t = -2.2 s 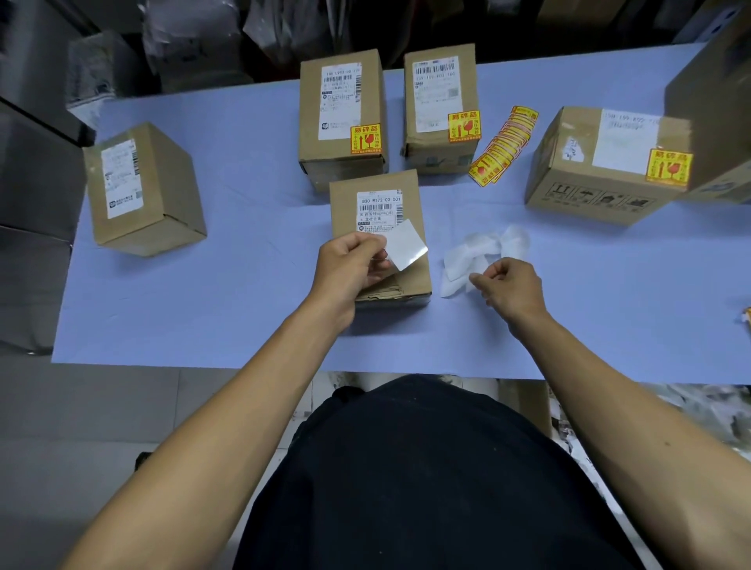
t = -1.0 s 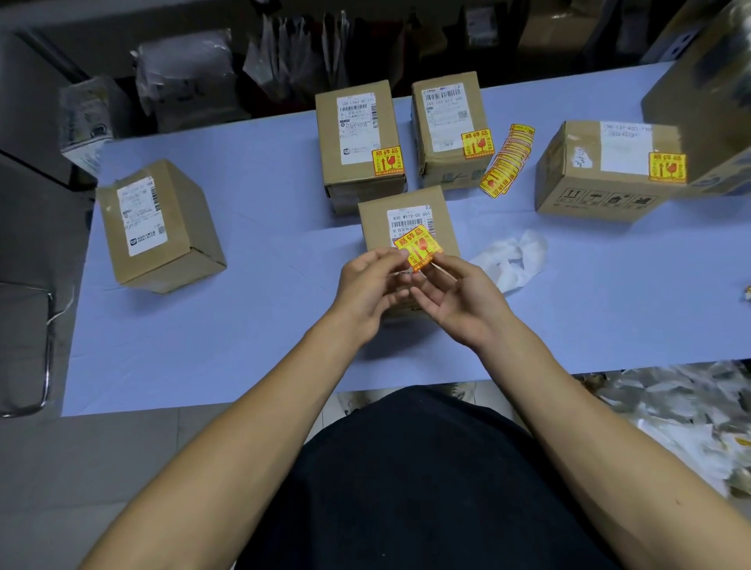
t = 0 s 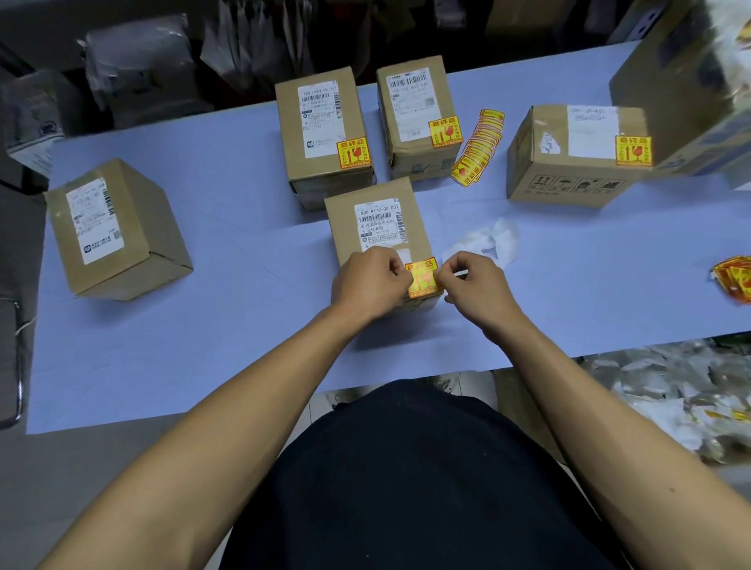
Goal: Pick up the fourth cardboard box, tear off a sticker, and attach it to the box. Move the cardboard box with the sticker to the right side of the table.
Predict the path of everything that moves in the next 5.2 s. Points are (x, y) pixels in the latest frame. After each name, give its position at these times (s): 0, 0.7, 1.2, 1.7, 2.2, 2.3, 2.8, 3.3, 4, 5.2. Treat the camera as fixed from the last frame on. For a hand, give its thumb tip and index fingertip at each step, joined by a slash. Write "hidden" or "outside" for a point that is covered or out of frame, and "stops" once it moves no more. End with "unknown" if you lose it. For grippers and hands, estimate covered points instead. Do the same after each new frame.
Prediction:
cardboard box with creased edge and white label: (379, 237) (379, 237) (379, 237) (382, 247) (341, 274) (314, 279) (203, 213) (210, 167) (215, 164) (222, 168)
yellow and red fragile sticker: (422, 277) (424, 279) (424, 278) (423, 283) (382, 310) (355, 314) (243, 245) (239, 189) stops
left hand: (399, 272)/(400, 282) (406, 273)/(385, 273) (386, 272)/(365, 232) (360, 240)/(335, 245) (325, 270)/(320, 264) (297, 274)/(294, 269) (180, 207)/(187, 209) (188, 156)/(194, 167) (191, 152)/(170, 148) (69, 237)/(84, 248)
right hand: (439, 272)/(439, 281) (438, 274)/(445, 284) (405, 276)/(408, 260) (405, 235)/(406, 230) (361, 261)/(357, 255) (333, 263)/(331, 257) (217, 197)/(220, 200) (220, 149)/(226, 166) (219, 149)/(241, 154) (114, 218)/(156, 199)

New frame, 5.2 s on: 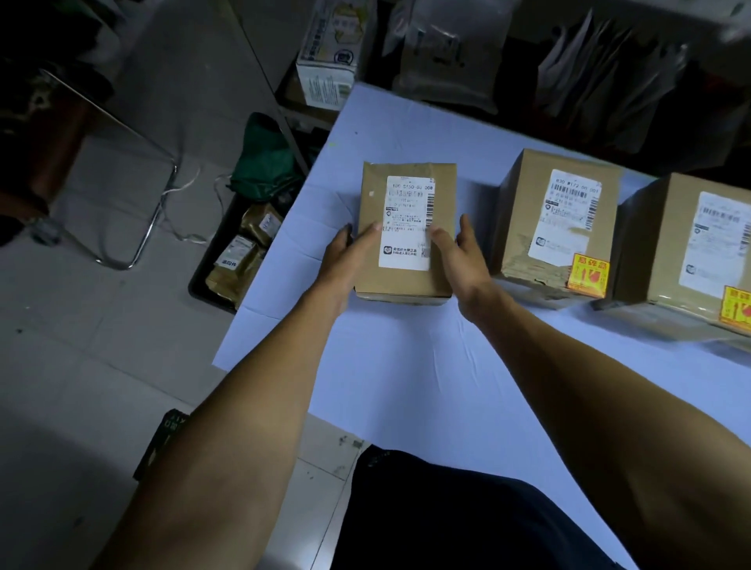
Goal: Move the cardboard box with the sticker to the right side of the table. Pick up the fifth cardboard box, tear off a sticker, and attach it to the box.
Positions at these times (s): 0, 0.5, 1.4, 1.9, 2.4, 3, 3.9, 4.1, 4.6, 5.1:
cardboard box with taped end and white label: (406, 233) (415, 213) (727, 418) (694, 439) (723, 434) stops
left hand: (378, 224)/(359, 225) (389, 220)/(390, 213) (728, 441)/(687, 406) (723, 464)/(672, 427) (732, 445)/(706, 375) outside outside outside outside outside
right hand: (429, 228)/(458, 217) (443, 220)/(454, 203) outside outside/(735, 440) outside outside outside outside outside outside

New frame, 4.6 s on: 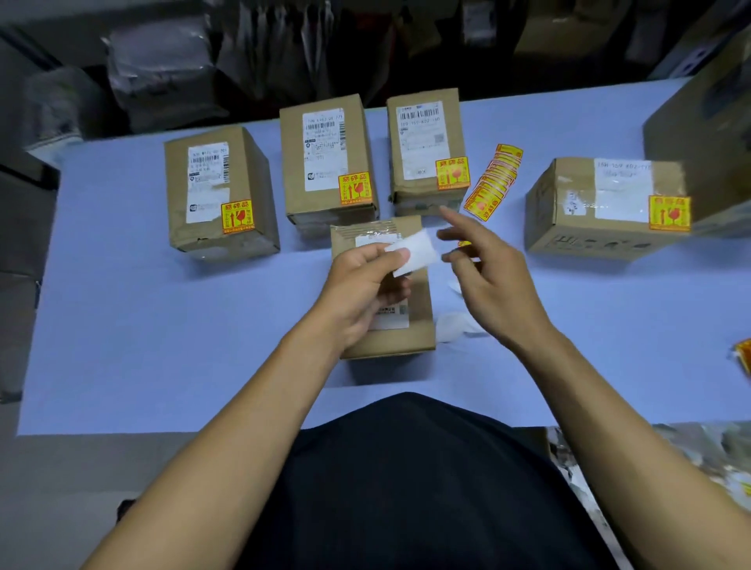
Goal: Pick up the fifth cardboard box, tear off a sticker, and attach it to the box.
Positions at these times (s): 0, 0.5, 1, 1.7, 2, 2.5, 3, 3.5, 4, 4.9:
yellow and red fragile sticker: (412, 253) (385, 292) (340, 305) (310, 328) (301, 333) (299, 345) (309, 342) (335, 304) (356, 297) (381, 288)
left hand: (406, 255)/(411, 255) (367, 267)/(389, 276) (357, 309)/(364, 301) (334, 330)/(340, 335) (325, 325)/(331, 335) (328, 338)/(337, 348) (339, 337)/(343, 348) (343, 316)/(326, 291) (353, 314)/(354, 317) (353, 285)/(362, 291)
right hand: (454, 252)/(433, 216) (400, 297)/(396, 301) (365, 323)/(360, 333) (338, 326)/(336, 340) (345, 326)/(339, 339) (336, 335)/(326, 351) (344, 334)/(336, 352) (349, 314)/(338, 330) (360, 302)/(352, 325) (468, 305)/(461, 312)

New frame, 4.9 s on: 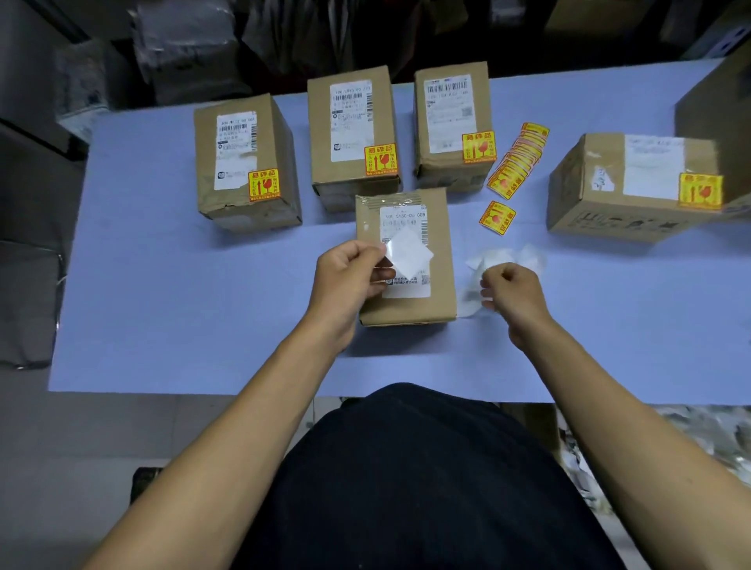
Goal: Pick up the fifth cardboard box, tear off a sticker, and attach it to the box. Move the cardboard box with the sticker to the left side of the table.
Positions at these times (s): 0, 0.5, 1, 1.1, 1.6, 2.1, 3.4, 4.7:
cardboard box with taped end and white label: (405, 257) (405, 257) (405, 257) (405, 257) (405, 257) (405, 257) (405, 257) (363, 282)
yellow and red fragile sticker: (408, 253) (413, 263) (410, 282) (415, 259) (412, 278) (431, 304) (440, 299) (400, 328)
left hand: (380, 249)/(389, 254) (383, 255)/(394, 262) (383, 262)/(391, 269) (371, 256)/(384, 266) (398, 282)/(399, 290) (411, 298)/(414, 308) (398, 295)/(390, 254) (341, 275)/(341, 265)
right hand: (490, 279)/(482, 285) (487, 288)/(496, 289) (423, 282)/(420, 280) (422, 272)/(425, 274) (423, 286)/(418, 288) (450, 303)/(447, 312) (420, 282)/(442, 274) (388, 271)/(394, 255)

